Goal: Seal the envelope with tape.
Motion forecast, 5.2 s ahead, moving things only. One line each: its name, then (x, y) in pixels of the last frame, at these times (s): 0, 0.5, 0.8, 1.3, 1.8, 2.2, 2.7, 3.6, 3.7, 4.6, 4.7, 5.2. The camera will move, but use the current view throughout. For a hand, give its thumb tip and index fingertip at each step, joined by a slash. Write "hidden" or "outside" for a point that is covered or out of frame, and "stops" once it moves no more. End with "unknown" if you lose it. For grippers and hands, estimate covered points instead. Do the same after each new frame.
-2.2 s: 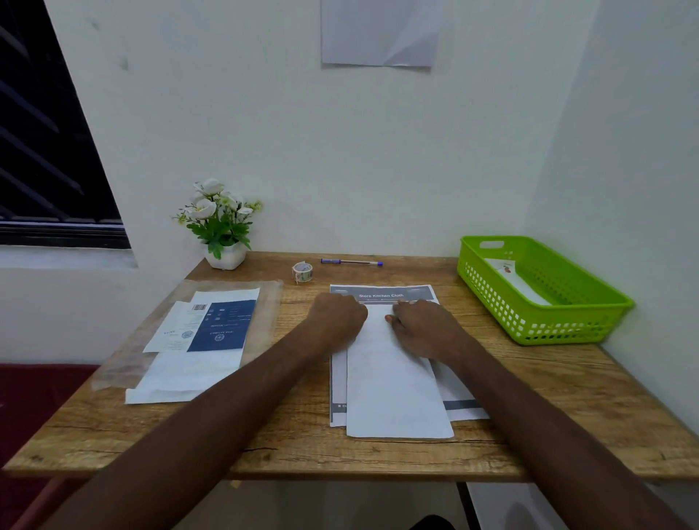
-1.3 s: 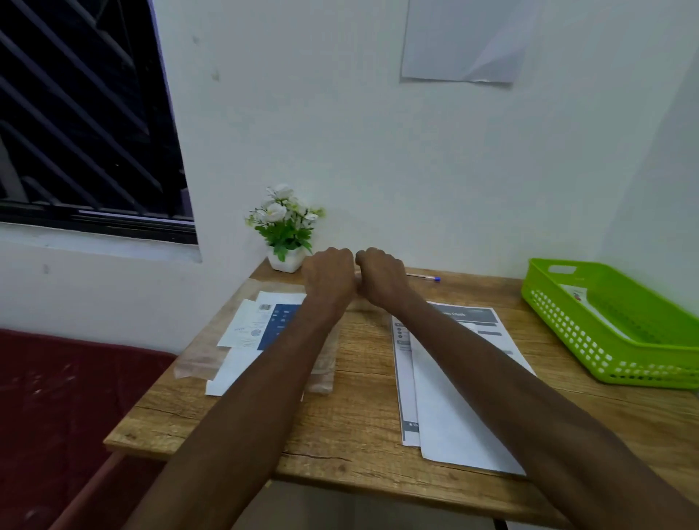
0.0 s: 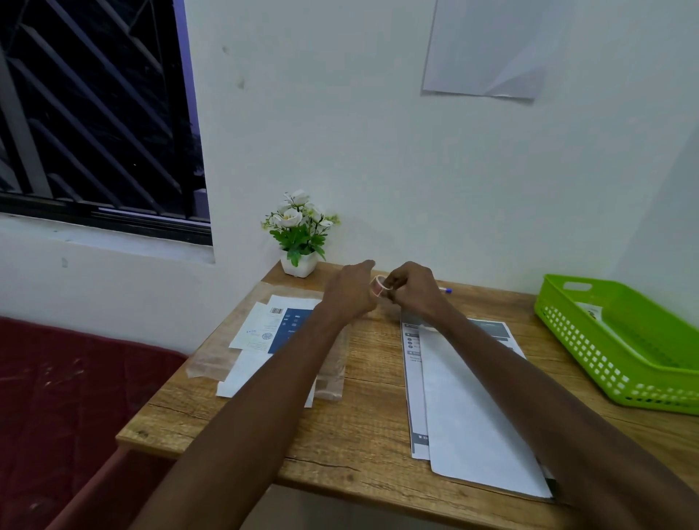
small patterned tape roll: (380, 287) (413, 311) (414, 306) (417, 302) (417, 305) (417, 305) (413, 303) (418, 301) (413, 299) (369, 288) (367, 288) (376, 286)
small orange-pink piece of tape: hidden hidden hidden hidden hidden hidden hidden (431, 303) (432, 305) (445, 310) (445, 311) (463, 303)
left hand: (377, 303)/(374, 266) (406, 325)/(419, 297) (409, 318)/(415, 296) (417, 319)/(417, 297) (420, 322)/(418, 301) (419, 319)/(415, 302) (415, 313)/(418, 297) (415, 312)/(413, 308) (409, 309)/(407, 306) (369, 285)/(365, 285) (367, 285)/(359, 282) (382, 288)/(382, 283)
right hand: (383, 293)/(388, 293) (427, 319)/(422, 311) (424, 312)/(427, 301) (422, 310)/(431, 307) (425, 313)/(431, 310) (424, 313)/(427, 312) (425, 310)/(427, 310) (435, 308)/(439, 306) (440, 309)/(440, 307) (449, 311)/(456, 311) (448, 313)/(456, 311) (471, 307)/(467, 302)

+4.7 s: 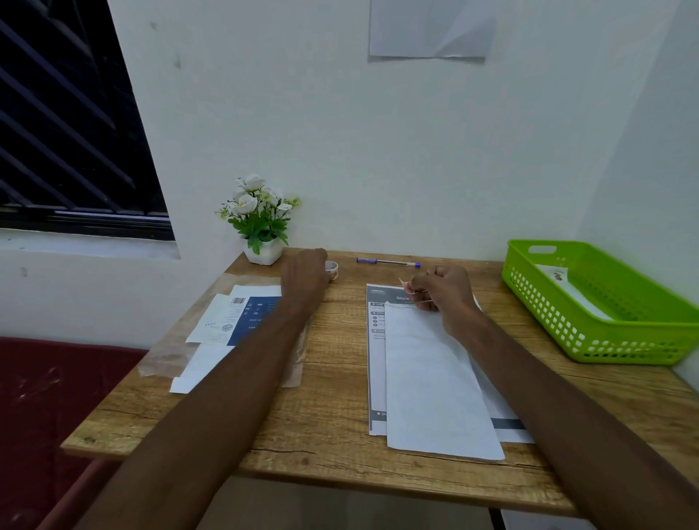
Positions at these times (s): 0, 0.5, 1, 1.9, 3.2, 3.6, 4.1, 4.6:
small orange-pink piece of tape: (407, 286) (424, 276) (431, 279) (443, 302) (440, 309) (438, 310) (444, 311) (447, 318)
left hand: (331, 267)/(323, 265) (345, 268)/(346, 263) (403, 306)/(406, 301) (391, 325)/(437, 310) (391, 325)/(439, 312) (391, 325)/(439, 312) (390, 327)/(423, 305) (396, 325)/(444, 307)
right hand: (411, 288)/(417, 285) (433, 280)/(428, 275) (432, 286)/(438, 282) (455, 302)/(445, 305) (448, 302)/(441, 305) (443, 308)/(440, 307) (470, 311)/(445, 307) (465, 329)/(454, 319)

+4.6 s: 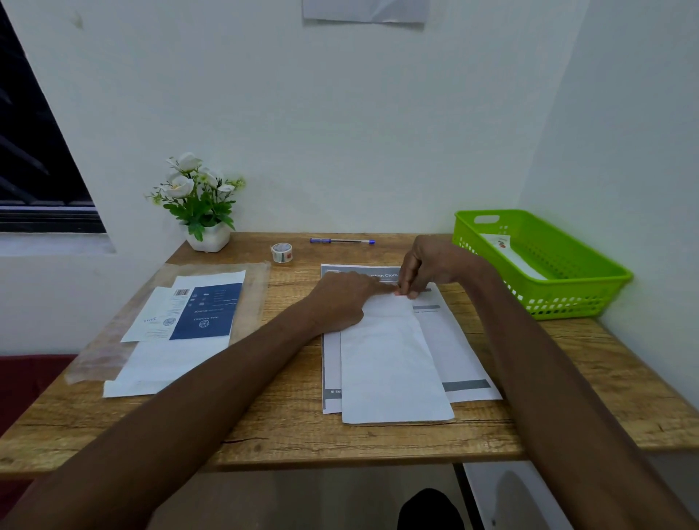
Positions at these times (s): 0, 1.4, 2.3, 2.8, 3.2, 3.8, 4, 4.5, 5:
white envelope: (390, 355) (388, 353) (388, 353) (388, 350) (383, 341) (394, 318) (394, 296) (391, 282) (445, 262)
small orange-pink piece of tape: (400, 292) (398, 290) (398, 290) (398, 290) (401, 274) (406, 233) (390, 209) (370, 208) (431, 191)
left hand: (350, 303)/(397, 281) (356, 282)/(363, 275) (359, 281)/(341, 289) (345, 279)/(349, 272) (346, 263)/(348, 258) (357, 253)/(361, 253) (347, 241)/(350, 242) (343, 241)/(341, 242) (409, 263)/(406, 252)
right hand: (417, 300)/(406, 291) (397, 293)/(407, 285) (398, 308)/(399, 287) (400, 289)/(396, 285) (392, 272)/(395, 271) (391, 225)/(393, 240) (385, 255)/(384, 261) (423, 295)/(419, 291) (477, 272)/(471, 264)

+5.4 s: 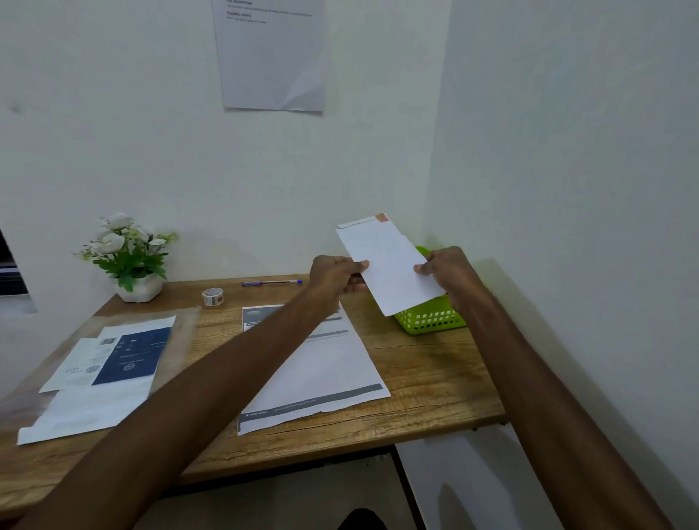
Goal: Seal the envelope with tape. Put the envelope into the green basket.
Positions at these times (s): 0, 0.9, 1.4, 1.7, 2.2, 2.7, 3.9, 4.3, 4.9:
white envelope: (389, 264) (416, 275) (417, 284) (416, 282) (405, 283) stops
printed paper sheet: (306, 360) (306, 360) (306, 360) (306, 360) (306, 360) (306, 360) (301, 348) (299, 345) (305, 355)
small orange-pink piece of tape: (381, 217) (410, 256) (412, 269) stops
left hand: (366, 268)/(360, 271) (415, 284)/(400, 289) (406, 287)/(399, 288) (409, 289)/(399, 288) (342, 261)/(342, 264) (251, 313)/(242, 305) (239, 299)/(240, 297) (249, 298)/(249, 286) (280, 318)/(282, 310)
right hand: (417, 269)/(421, 270) (449, 289)/(446, 288) (435, 290)/(437, 277) (426, 298)/(427, 292) (395, 260)/(389, 257) (321, 301)/(326, 298) (332, 312)/(334, 290) (332, 305)/(331, 298) (307, 327)/(300, 313)

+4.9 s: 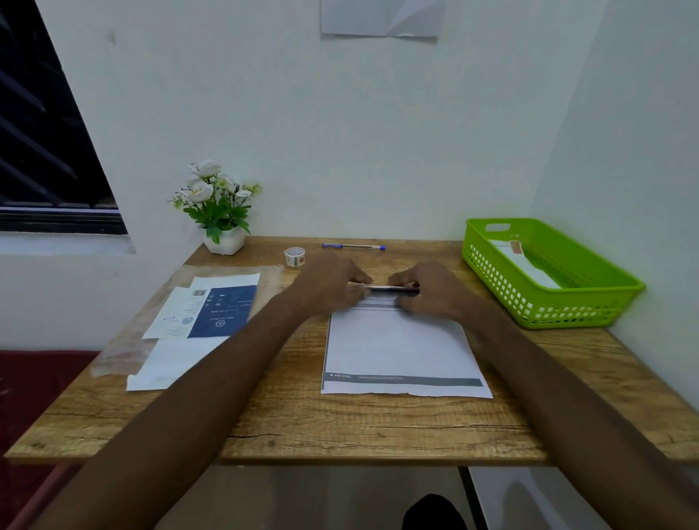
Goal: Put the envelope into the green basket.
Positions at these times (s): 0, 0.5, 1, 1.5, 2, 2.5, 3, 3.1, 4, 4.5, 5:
printed paper sheet: (398, 335) (399, 338) (394, 337) (394, 338) (398, 345) (394, 335) (381, 302) (379, 301) (393, 316) stops
left hand: (370, 290)/(371, 280) (369, 297)/(347, 300) (354, 304)/(339, 284) (348, 305)/(342, 289) (351, 313)/(351, 290) (348, 286)/(345, 277) (340, 258)/(338, 253) (341, 260)/(338, 254) (367, 302)/(365, 288) (370, 296)/(373, 281) (375, 305)/(350, 302)
right hand: (398, 303)/(389, 285) (394, 302)/(400, 291) (424, 305)/(431, 289) (415, 310)/(421, 290) (414, 314)/(422, 290) (415, 302)/(421, 281) (426, 270)/(431, 264) (425, 269)/(429, 264) (398, 309)/(408, 297) (370, 302)/(372, 272) (396, 305)/(403, 278)

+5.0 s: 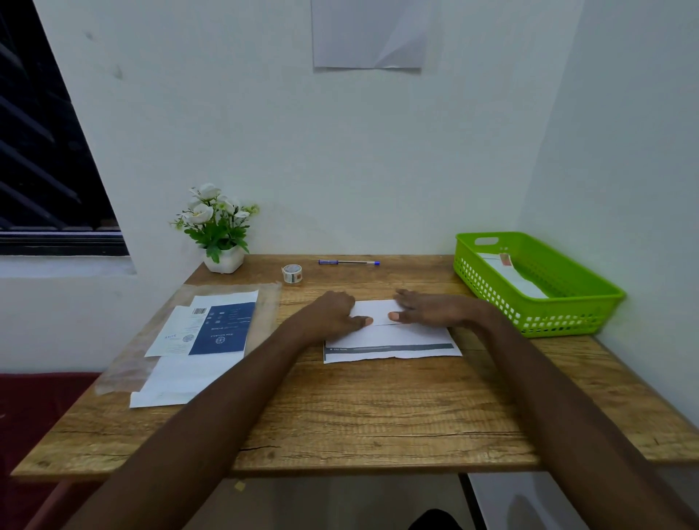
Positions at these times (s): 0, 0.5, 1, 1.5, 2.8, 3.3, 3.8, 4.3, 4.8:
printed paper sheet: (388, 331) (386, 329) (386, 332) (386, 328) (375, 302) (374, 305) (367, 305) (375, 304) (369, 305)
left hand: (370, 319)/(347, 317) (359, 322)/(338, 302) (359, 327)/(346, 301) (351, 316)/(349, 294) (342, 290)/(347, 283) (357, 314)/(352, 298) (359, 307)/(356, 289) (362, 314)/(349, 290) (357, 309)/(336, 289)
right hand: (391, 318)/(397, 292) (412, 323)/(411, 301) (414, 334)/(415, 302) (412, 325)/(404, 291) (408, 294)/(404, 292) (389, 316)/(392, 305) (368, 314)/(367, 289) (363, 314)/(364, 293) (375, 307)/(392, 286)

